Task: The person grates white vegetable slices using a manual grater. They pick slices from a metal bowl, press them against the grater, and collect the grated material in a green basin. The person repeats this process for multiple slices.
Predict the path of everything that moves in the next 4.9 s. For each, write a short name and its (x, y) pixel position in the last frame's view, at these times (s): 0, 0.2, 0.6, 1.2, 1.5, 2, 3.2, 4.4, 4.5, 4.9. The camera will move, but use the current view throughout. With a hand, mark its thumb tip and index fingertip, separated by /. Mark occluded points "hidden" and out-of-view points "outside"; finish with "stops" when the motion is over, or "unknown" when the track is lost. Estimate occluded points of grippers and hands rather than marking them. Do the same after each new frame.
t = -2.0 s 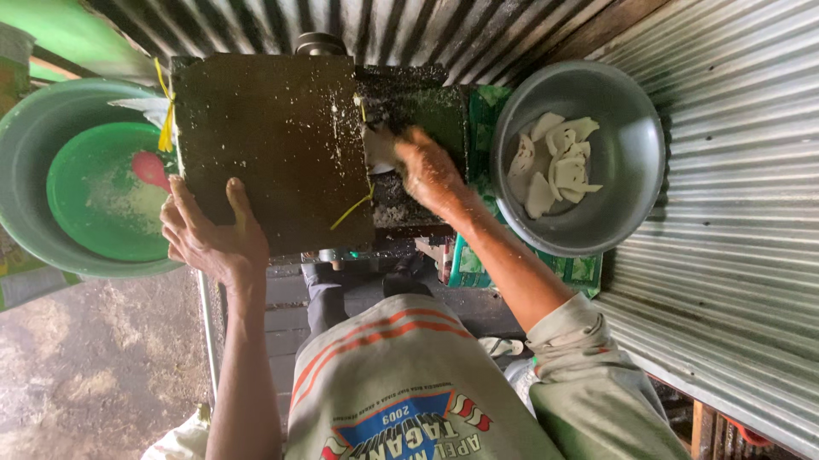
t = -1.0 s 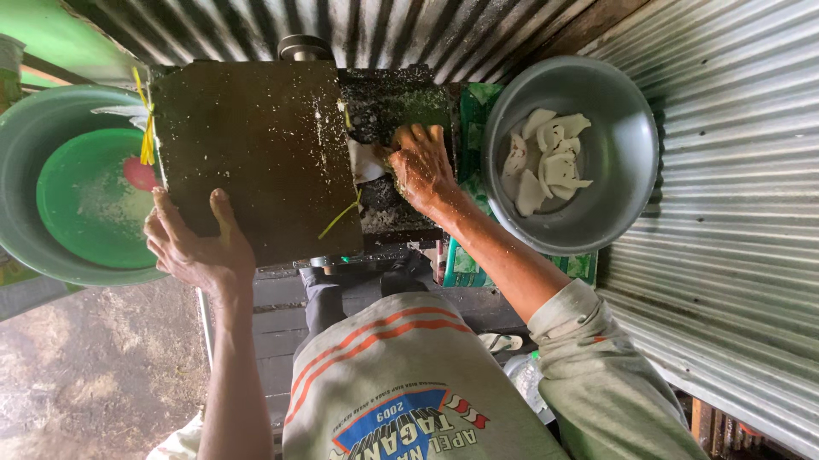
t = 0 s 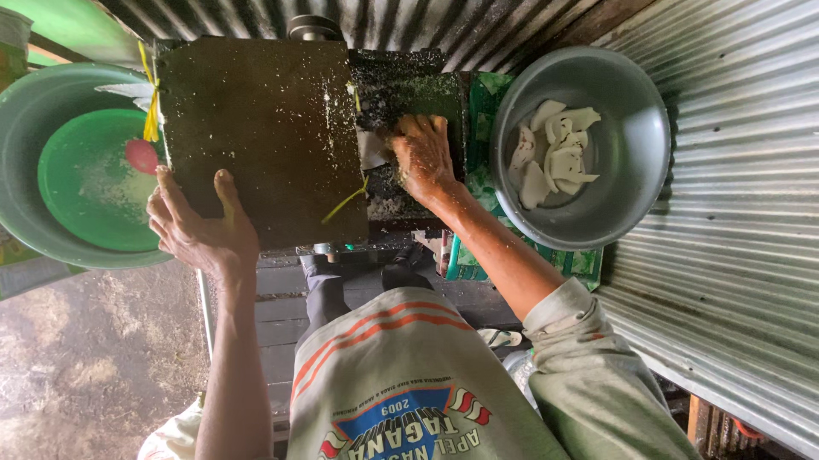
white vegetable slice: (372, 149) (375, 155) (374, 156) (371, 159) (370, 161) (369, 166) hidden hidden hidden hidden
white vegetable slice: (534, 185) (534, 185) (534, 185) (534, 185) (534, 185) (534, 185) hidden (406, 160) (388, 160) (376, 157)
left hand: (225, 175)/(160, 169) (224, 174)/(161, 170) (224, 175)/(161, 172) (225, 175)/(160, 172) (225, 178)/(160, 171) (224, 176)/(159, 170) (231, 171)/(223, 180) (219, 175)/(170, 172) stops
right hand: (399, 141)/(396, 149) (392, 156)/(389, 142) (406, 154)/(393, 152) (401, 158)/(387, 159) (394, 157)/(382, 163) (391, 152)/(392, 164) (523, 152)/(521, 148) (424, 161)/(413, 146) (408, 160)/(398, 150) (397, 163)/(387, 145)

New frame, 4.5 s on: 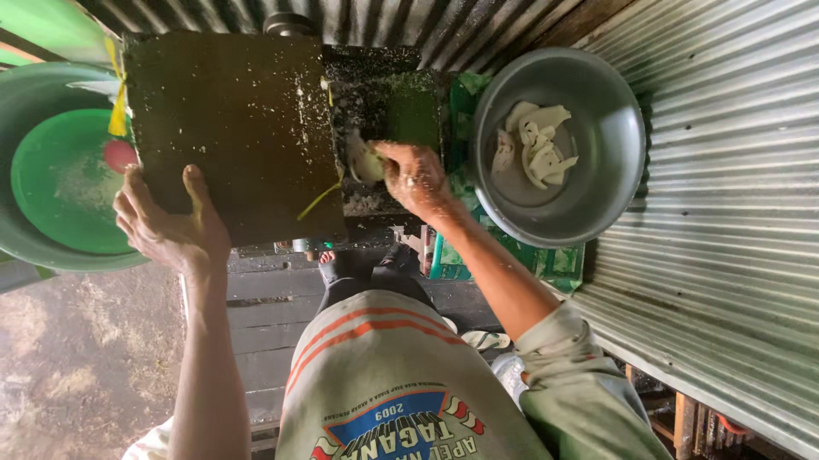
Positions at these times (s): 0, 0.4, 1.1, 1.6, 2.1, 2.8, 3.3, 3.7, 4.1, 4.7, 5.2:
white vegetable slice: (363, 157) (353, 156) (349, 156) (347, 153) (348, 150) (348, 147) (347, 149) (343, 148) (340, 149) hidden hidden
left hand: (191, 171)/(139, 170) (193, 172)/(138, 171) (194, 174)/(129, 173) (194, 174)/(132, 173) (190, 175)/(133, 172) (190, 175)/(130, 172) (192, 177)/(134, 175) (193, 177)/(135, 174) (191, 176)/(136, 175) (170, 183)/(143, 180) (179, 192)/(183, 184)
right hand: (384, 158)/(374, 148) (374, 161)/(364, 143) (373, 155)/(375, 162) (367, 148)/(367, 151) (368, 138)/(367, 141) (371, 131)/(375, 139) (366, 131)/(350, 156) (370, 129)/(353, 147) (368, 127)/(378, 150) (423, 145)/(420, 138) (523, 179)/(545, 159)

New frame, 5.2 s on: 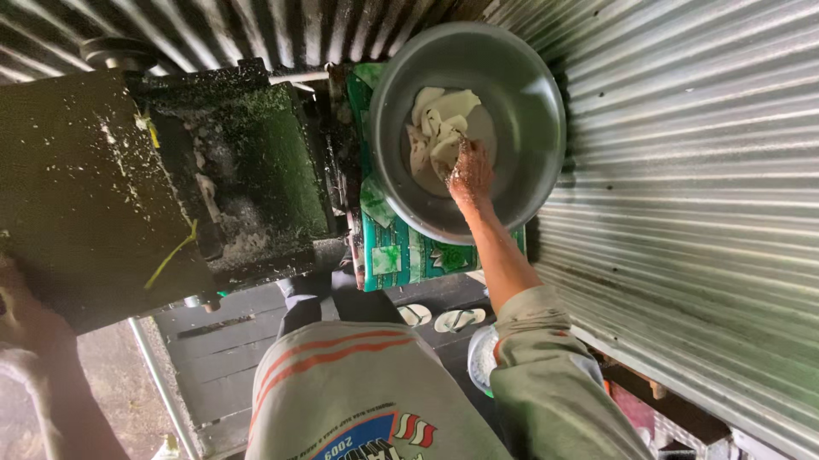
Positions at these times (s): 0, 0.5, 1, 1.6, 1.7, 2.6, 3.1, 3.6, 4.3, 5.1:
angular white vegetable slice: (448, 151) (436, 159) (347, 149) (193, 184) (186, 184) (196, 173) (192, 181) (182, 186) (185, 186) (192, 197)
left hand: outside/(16, 258) (9, 259)/outside outside outside outside outside stops
right hand: (441, 163)/(460, 138) (459, 176)/(456, 145) (390, 170)/(379, 154) (246, 176)/(225, 160) (234, 175)/(214, 161) (245, 174)/(249, 167) (232, 173)/(238, 174) (215, 183)/(218, 170) (228, 165)/(231, 176) (239, 190)/(231, 188)

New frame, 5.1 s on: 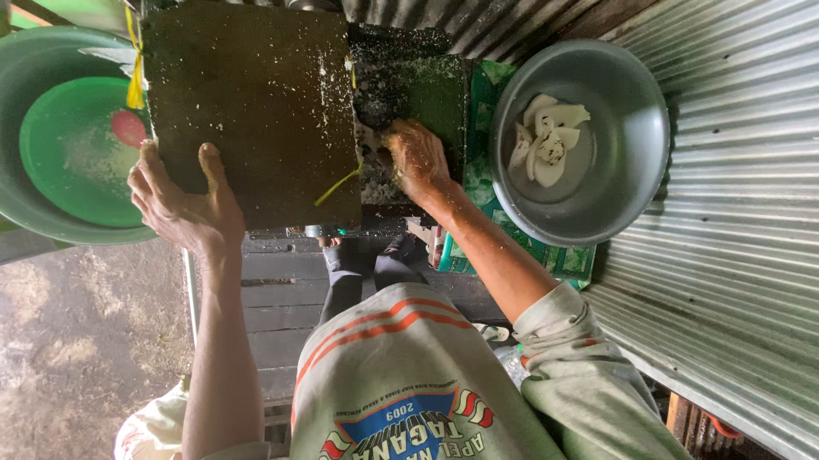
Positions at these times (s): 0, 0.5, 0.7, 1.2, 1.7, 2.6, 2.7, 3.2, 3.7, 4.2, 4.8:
angular white vegetable slice: (369, 138) (365, 131) (362, 129) (364, 128) (361, 123) hidden hidden hidden hidden hidden hidden
spotted white vegetable slice: (550, 148) (550, 148) (550, 148) (550, 148) (550, 148) (550, 148) (550, 148) (553, 142) (422, 133) (373, 120) (366, 121)
left hand: (208, 146)/(148, 141) (207, 149)/(145, 141) (206, 151)/(145, 142) (204, 150)/(147, 146) (206, 150)/(149, 144) (185, 156)/(157, 148) (187, 157)/(164, 149) (192, 173)/(138, 154) (205, 153)/(155, 147) (203, 149)/(146, 142) (204, 148)/(145, 141)
right hand: (394, 144)/(386, 141) (392, 130)/(387, 124) (388, 127)/(384, 122) (394, 126)/(388, 126) (392, 118)/(385, 119) (548, 148)/(565, 130) (552, 169)/(575, 142) (550, 159)/(555, 144) (444, 136)/(433, 110) (394, 121)/(391, 98) (381, 121)/(384, 114)

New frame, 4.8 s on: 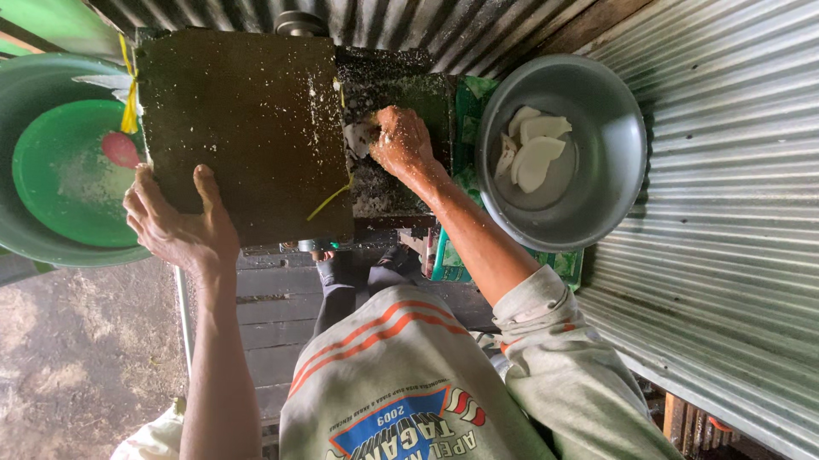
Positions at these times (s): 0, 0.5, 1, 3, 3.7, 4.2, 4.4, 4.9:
spotted white vegetable slice: (361, 138) (356, 138) (382, 170) (351, 149) (349, 151) hidden hidden hidden
left hand: (204, 171)/(145, 166) (202, 172)/(144, 168) (201, 174)/(146, 167) (197, 173)/(145, 172) (195, 175)/(144, 172) (195, 176)/(151, 171) (153, 196)/(141, 174) (205, 177)/(204, 171)
right hand: (375, 137)/(378, 130) (372, 125)/(379, 133) (396, 167)/(393, 158) (372, 136)/(371, 135) (378, 147)/(373, 148) (373, 150)/(371, 155) (358, 145)/(361, 154) (541, 187)/(547, 156)

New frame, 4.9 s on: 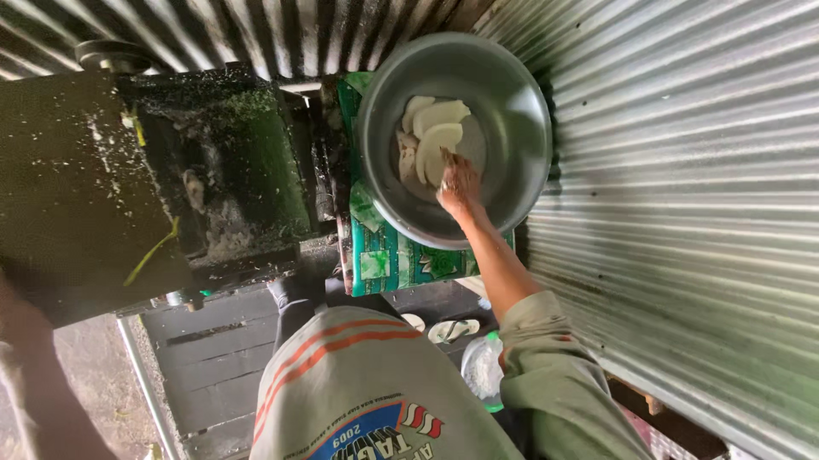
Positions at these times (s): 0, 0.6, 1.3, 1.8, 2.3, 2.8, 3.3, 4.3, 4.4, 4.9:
large oval white vegetable slice: (439, 151) (435, 151) (215, 170) (212, 173) (206, 175) (208, 177) (216, 176) (208, 184) stops
left hand: outside/(16, 243) outside outside outside outside outside outside stops
right hand: (440, 177)/(437, 144) (472, 164)/(468, 145) (229, 181)/(219, 149) (227, 195)/(208, 160) (219, 198)/(205, 166) (215, 200)/(208, 175) (238, 202)/(229, 189) (229, 203)/(221, 180) (236, 198)/(231, 186) (239, 186)/(234, 182)

